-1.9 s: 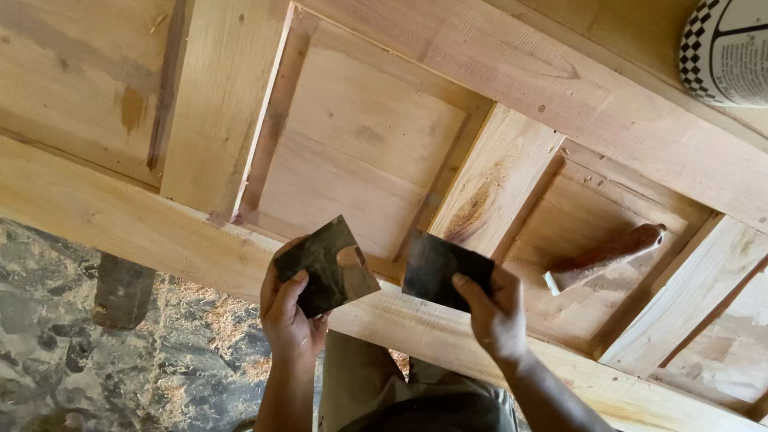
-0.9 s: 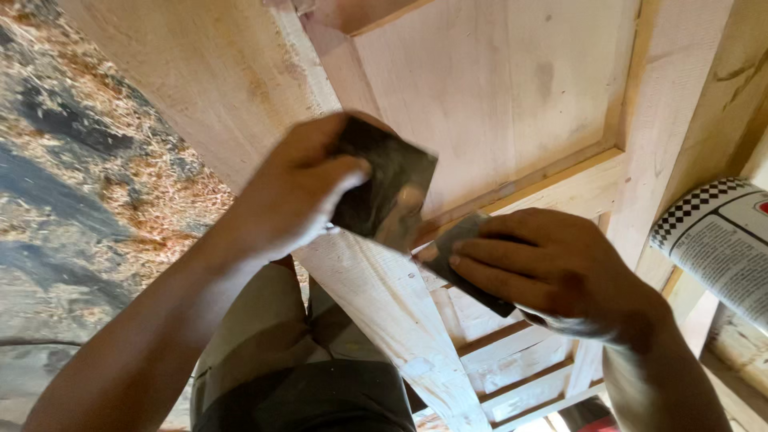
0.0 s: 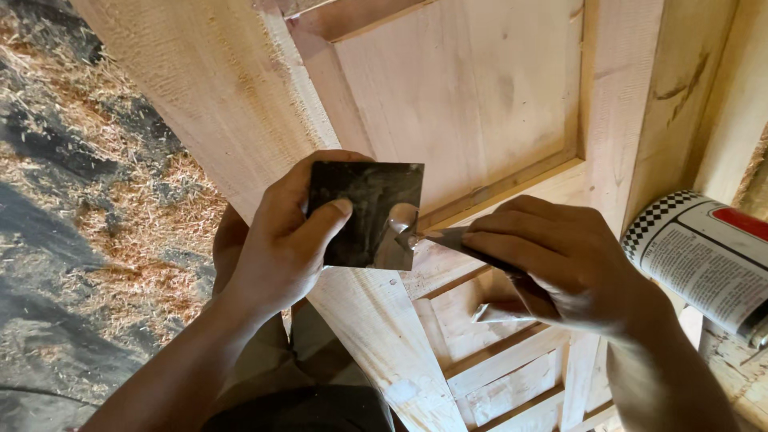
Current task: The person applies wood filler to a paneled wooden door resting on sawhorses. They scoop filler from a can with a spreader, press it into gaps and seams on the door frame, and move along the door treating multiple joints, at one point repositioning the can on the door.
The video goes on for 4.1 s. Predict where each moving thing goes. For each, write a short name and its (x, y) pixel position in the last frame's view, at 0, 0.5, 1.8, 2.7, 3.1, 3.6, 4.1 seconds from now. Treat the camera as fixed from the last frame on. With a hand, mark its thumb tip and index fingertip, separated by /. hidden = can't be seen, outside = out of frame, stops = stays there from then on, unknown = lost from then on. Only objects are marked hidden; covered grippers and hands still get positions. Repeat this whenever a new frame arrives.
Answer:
square metal plate with filler blob: (365, 215) (339, 200) (277, 218) (282, 224) (292, 236) (323, 213) (466, 205)
dark rectangular metal spreader: (470, 248) (457, 253) (415, 256) (440, 277) (410, 305) (403, 306) (491, 297)
left hand: (344, 203)/(363, 171) (315, 195)/(325, 160) (243, 226)/(254, 187) (250, 231)/(260, 194) (260, 240)/(273, 201) (299, 203)/(315, 167) (452, 192)/(466, 166)
right hand: (472, 304)/(471, 237) (463, 293)/(455, 243) (433, 265)/(417, 245) (461, 298)/(435, 274) (411, 322)/(394, 292) (389, 335)/(388, 296) (494, 294)/(503, 279)

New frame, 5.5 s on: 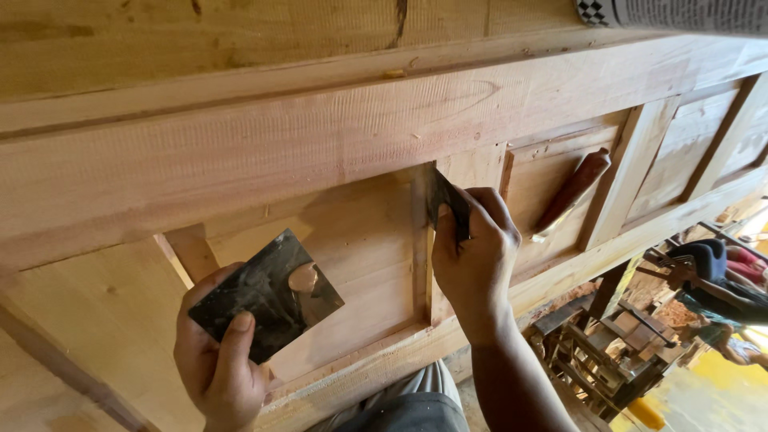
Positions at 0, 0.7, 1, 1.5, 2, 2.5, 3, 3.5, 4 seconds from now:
square metal plate with filler blob: (268, 296) (292, 300) (335, 287) (322, 279) (336, 287) (347, 280) (356, 281) (357, 272) (382, 267)
dark rectangular metal spreader: (449, 204) (456, 221) (505, 214) (490, 245) (460, 198) (468, 188) (474, 209) (472, 206) (495, 301)
left hand: (244, 316)/(231, 277) (273, 314)/(266, 275) (321, 294)/(314, 260) (310, 290)/(295, 262) (329, 301)/(308, 274) (340, 292)/(321, 259) (349, 293)/(332, 259) (350, 281)/(333, 248) (365, 267)/(367, 237)
right hand: (450, 203)/(445, 186) (461, 225)/(463, 211) (502, 222)/(505, 200) (517, 255)/(481, 248) (495, 213)/(454, 207) (503, 186)/(458, 189) (514, 205)/(468, 201) (508, 204)/(466, 193) (550, 318)/(498, 301)

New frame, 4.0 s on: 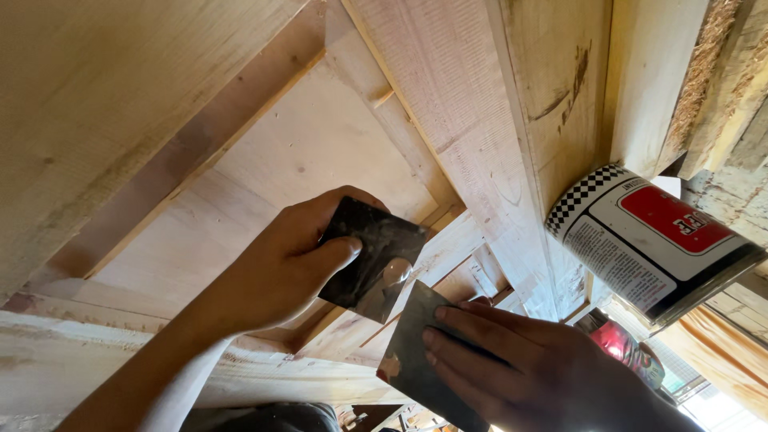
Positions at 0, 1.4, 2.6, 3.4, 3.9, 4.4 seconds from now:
square metal plate with filler blob: (370, 258) (298, 253) (353, 271) (382, 307) (412, 317) (415, 290)
dark rectangular metal spreader: (438, 358) (444, 274) (490, 361) (408, 341) (461, 372) (451, 363)
left hand: (353, 246)/(381, 223) (270, 252)/(302, 207) (328, 269)/(334, 229) (385, 304)/(390, 272) (418, 304)/(423, 290) (421, 279)/(425, 256)
right hand: (481, 395)/(448, 358) (469, 295)/(457, 263) (478, 353)/(488, 327) (407, 346)/(406, 339) (455, 382)/(467, 365) (442, 364)/(455, 356)

